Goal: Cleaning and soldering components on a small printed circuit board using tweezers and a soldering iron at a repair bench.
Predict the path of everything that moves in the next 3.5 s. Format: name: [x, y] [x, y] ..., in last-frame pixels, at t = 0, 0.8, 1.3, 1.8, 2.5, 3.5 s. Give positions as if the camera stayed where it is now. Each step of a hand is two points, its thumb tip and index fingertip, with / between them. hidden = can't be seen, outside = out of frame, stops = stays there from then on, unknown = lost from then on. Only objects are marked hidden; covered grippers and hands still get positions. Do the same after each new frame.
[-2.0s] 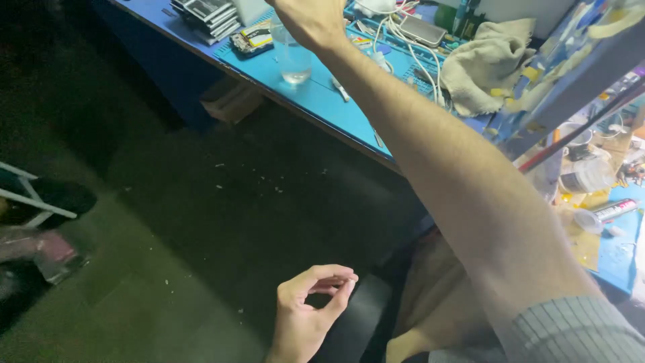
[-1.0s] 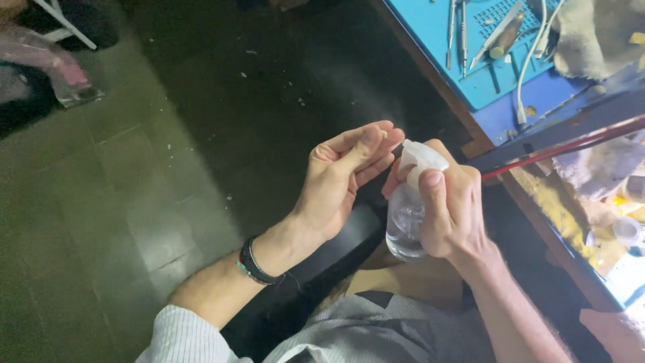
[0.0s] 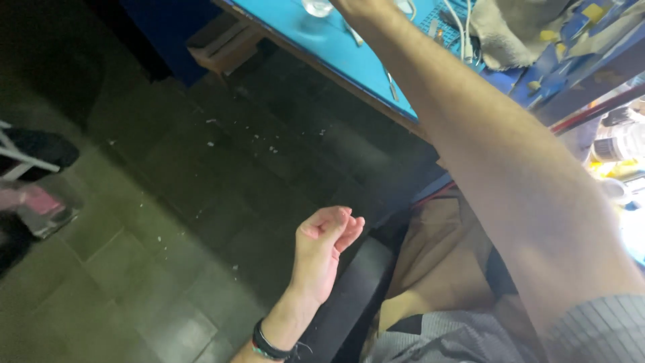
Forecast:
left hand: [345, 215]/[350, 213] [366, 252]/[353, 230] outside outside outside outside
right hand: outside/[298, 15] [426, 278]/[419, 272] outside outside outside unknown

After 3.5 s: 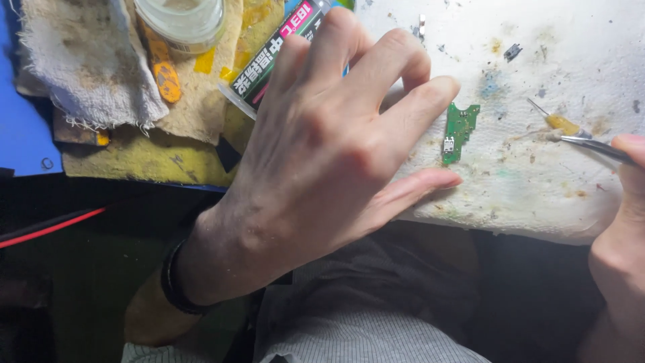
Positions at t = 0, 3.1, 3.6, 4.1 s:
black curved tweezers: hidden [513, 125] [530, 123] [534, 122]
small green circuit board: [459, 132] [474, 128] stops
left hand: [455, 181]/[433, 101] [468, 160]/[458, 107] [469, 171]/[457, 107] [469, 176]/[455, 106]

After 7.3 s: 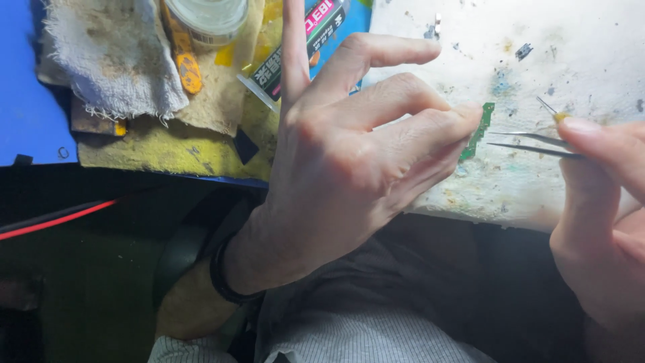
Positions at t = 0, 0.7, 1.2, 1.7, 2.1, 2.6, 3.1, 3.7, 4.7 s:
small cotton wad: hidden [459, 149] [465, 158] [499, 141] [468, 144] [469, 144] [494, 145] [467, 155] [470, 153]
black curved tweezers: [549, 146] [528, 157] [523, 162] [553, 148] [517, 149] [520, 149] [548, 151] [517, 158] [520, 157]
small green circuit board: [478, 131] [467, 125] [467, 125] [467, 125] [465, 130] [464, 126] [468, 129] stops
left hand: [478, 114]/[466, 128] [490, 130]/[420, 144] [498, 159]/[433, 150] [460, 170]/[498, 58] [456, 170]/[480, 12] [456, 170]/[465, 13] stops
right hand: [598, 132]/[567, 137] [566, 145]/[546, 143] [565, 163]/[523, 151] [579, 143]/[551, 142] [557, 153]/[532, 138] [573, 149]/[531, 142] [593, 176]/[556, 143] [573, 159]/[528, 148] [570, 164]/[533, 151]

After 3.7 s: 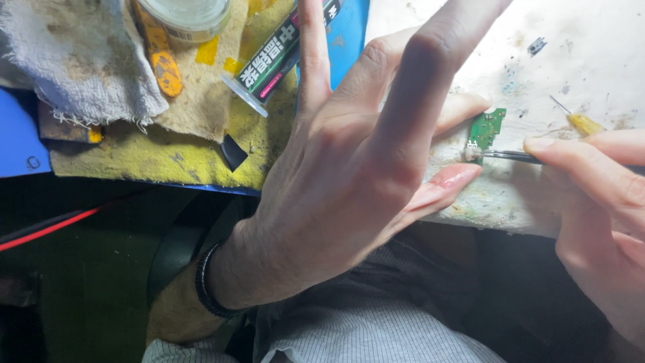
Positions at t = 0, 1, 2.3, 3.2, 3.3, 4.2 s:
small cotton wad: [473, 153] [476, 151] [500, 141] [480, 151] [487, 152] hidden
black curved tweezers: [526, 157] [530, 156] [559, 147] [535, 153] [542, 153] hidden
small green circuit board: [483, 134] [484, 133] [477, 146] [455, 138] [458, 139] [465, 140]
left hand: [462, 169]/[489, 7] [461, 168]/[485, 6] [473, 142]/[493, 84] [455, 137]/[474, 42] [457, 136]/[468, 38] [464, 134]/[461, 32]
right hand: [587, 159]/[539, 147] [584, 163]/[544, 150] [619, 153]/[577, 132] [616, 168]/[569, 140] [602, 162]/[560, 140] unknown

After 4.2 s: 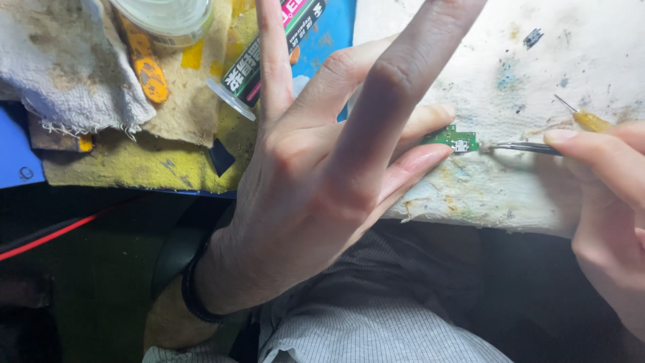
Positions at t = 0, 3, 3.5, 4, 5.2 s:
left hand: [457, 130]/[444, 26] [439, 130]/[409, 130] [441, 123]/[411, 130] [444, 121]/[424, 129] [449, 118]/[421, 124]

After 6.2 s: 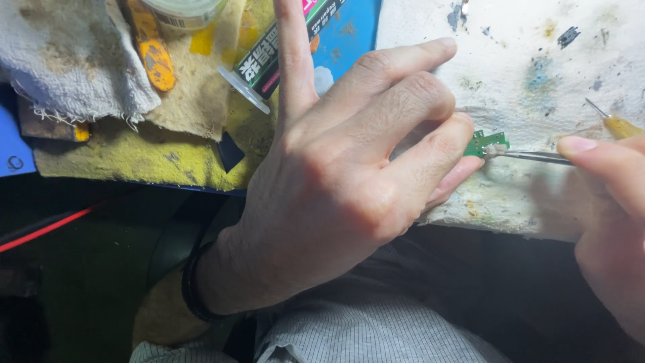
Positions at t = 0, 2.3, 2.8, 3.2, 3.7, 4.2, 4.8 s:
small cotton wad: [494, 151] [535, 135] [487, 159] [488, 162] [504, 150] [484, 150] [481, 147]
black curved tweezers: [551, 157] [594, 140] [546, 156] [547, 159] [565, 147] [541, 148] [538, 146]
small green circuit board: [481, 144] [471, 148] [474, 155] [476, 154] [481, 156] stops
left hand: [485, 130]/[442, 147] [479, 152]/[439, 145] [481, 149]/[435, 155] [482, 148]/[433, 155] [483, 152]/[430, 157] [488, 152]/[433, 156] [489, 148]/[436, 152]
right hand: [612, 169]/[576, 152] [641, 170]/[623, 127] [607, 165]/[573, 145] [624, 171]/[576, 147] [607, 153]/[574, 141] [597, 151]/[569, 135] [600, 152]/[566, 136]

